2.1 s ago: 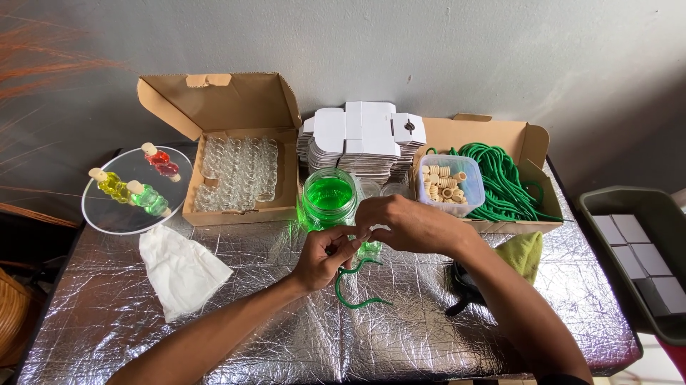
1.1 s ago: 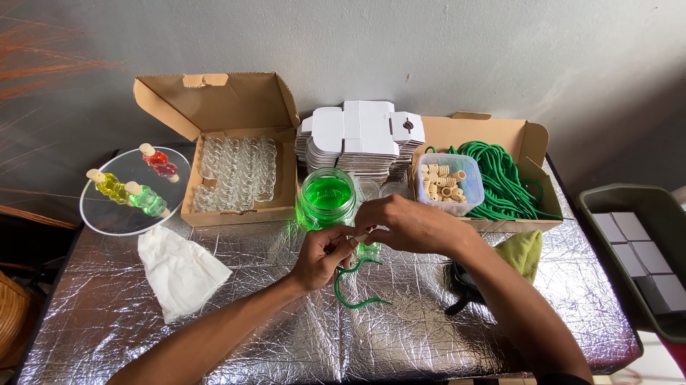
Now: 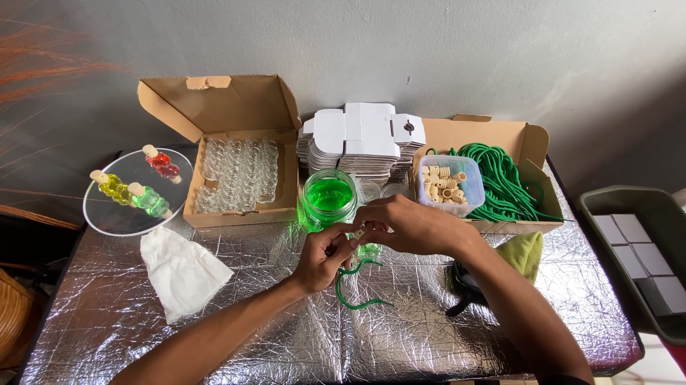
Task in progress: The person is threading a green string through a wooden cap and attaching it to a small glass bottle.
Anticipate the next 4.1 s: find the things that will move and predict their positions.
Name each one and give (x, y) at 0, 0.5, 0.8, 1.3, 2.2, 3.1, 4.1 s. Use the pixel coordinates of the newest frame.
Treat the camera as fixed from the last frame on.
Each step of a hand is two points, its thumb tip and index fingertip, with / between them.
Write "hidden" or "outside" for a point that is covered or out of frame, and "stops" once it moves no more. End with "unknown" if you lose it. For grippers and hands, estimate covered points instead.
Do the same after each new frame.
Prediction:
right hand: (358, 241)/(354, 233) (362, 238)/(356, 235) (362, 239)/(354, 239) (359, 236)/(353, 237) (363, 241)/(357, 236) (364, 241)/(360, 245) (364, 245)/(359, 250)

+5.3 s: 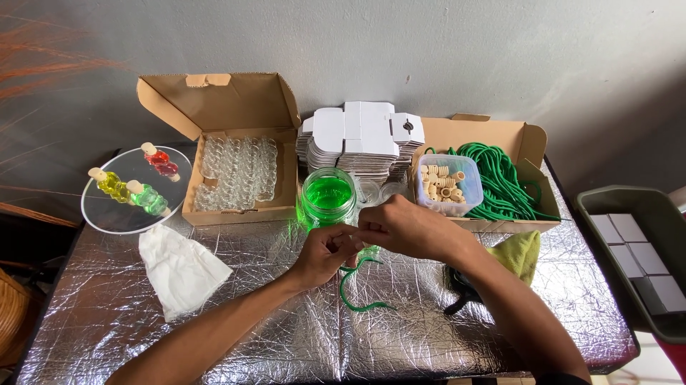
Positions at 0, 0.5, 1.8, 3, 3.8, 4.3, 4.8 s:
left hand: (362, 244)/(369, 234) (360, 244)/(366, 233) (366, 248)/(369, 239) (361, 246)/(367, 238) (363, 245)/(361, 250) stops
right hand: (361, 238)/(369, 239) (358, 235)/(356, 234) (372, 245)/(362, 245) (361, 251)/(359, 247) (369, 243)/(350, 254) (392, 238)/(372, 255) (388, 239)/(363, 255)

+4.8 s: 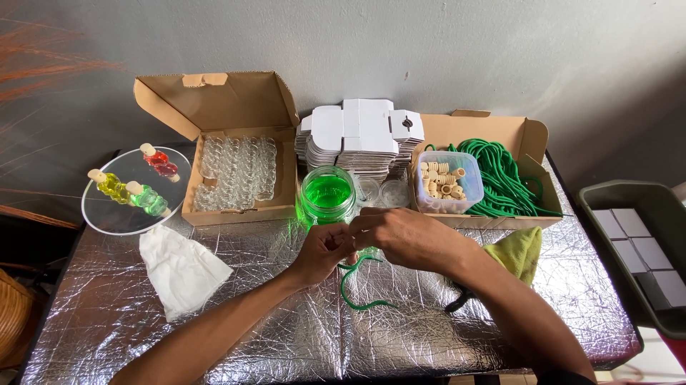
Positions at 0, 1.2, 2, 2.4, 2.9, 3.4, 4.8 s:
left hand: (364, 241)/(363, 249) (363, 244)/(357, 254) (363, 243)/(367, 236) (364, 246)/(366, 242) (364, 245)/(369, 240) (365, 243)/(370, 237) (362, 241)/(369, 227)
right hand: (387, 237)/(362, 253) (364, 250)/(350, 261) (357, 253)/(359, 239) (352, 261)/(356, 249) (359, 256)/(364, 246) (358, 255)/(365, 244) (374, 225)/(366, 225)

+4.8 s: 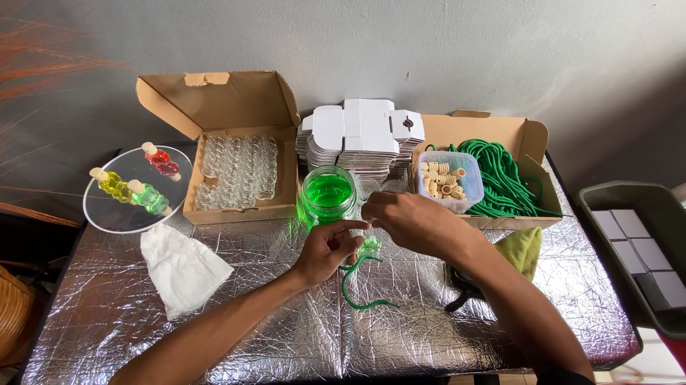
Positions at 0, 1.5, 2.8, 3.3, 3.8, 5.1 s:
left hand: (362, 241)/(370, 226) (360, 243)/(370, 234) (366, 244)/(369, 242) (358, 241)/(366, 240) stops
right hand: (375, 225)/(367, 224) (369, 240)/(354, 233) (379, 242)/(365, 251) (391, 238)/(367, 243) (387, 249)/(360, 253) (393, 246)/(365, 247)

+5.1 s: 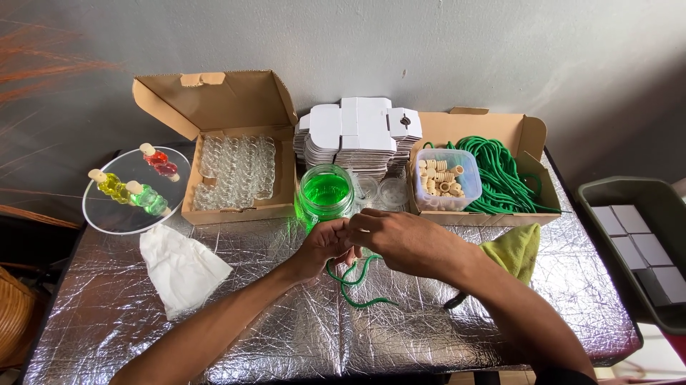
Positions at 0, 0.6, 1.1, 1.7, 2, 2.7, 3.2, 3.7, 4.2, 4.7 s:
right hand: (390, 243)/(362, 245) (392, 241)/(362, 246) (382, 244)/(350, 247) (354, 241)/(354, 238) (348, 236)/(356, 242) (357, 248)/(356, 240) (361, 239)/(357, 232) (364, 247)/(364, 247) (375, 242)/(366, 252) (390, 243)/(383, 253)

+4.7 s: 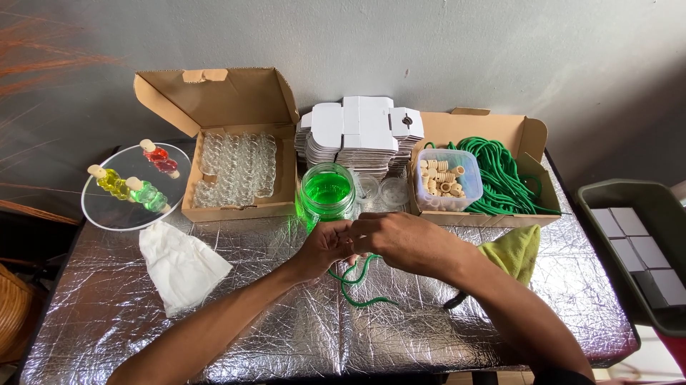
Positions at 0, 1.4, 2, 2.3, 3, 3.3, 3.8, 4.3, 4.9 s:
left hand: (367, 247)/(369, 245) (360, 238)/(367, 231) (362, 240)/(366, 238) (364, 243)/(366, 240) stops
right hand: (392, 243)/(384, 253) (364, 243)/(365, 236) (356, 241)/(363, 239) (354, 243)/(364, 242) (364, 243)/(364, 236) (365, 246)/(363, 234) stops

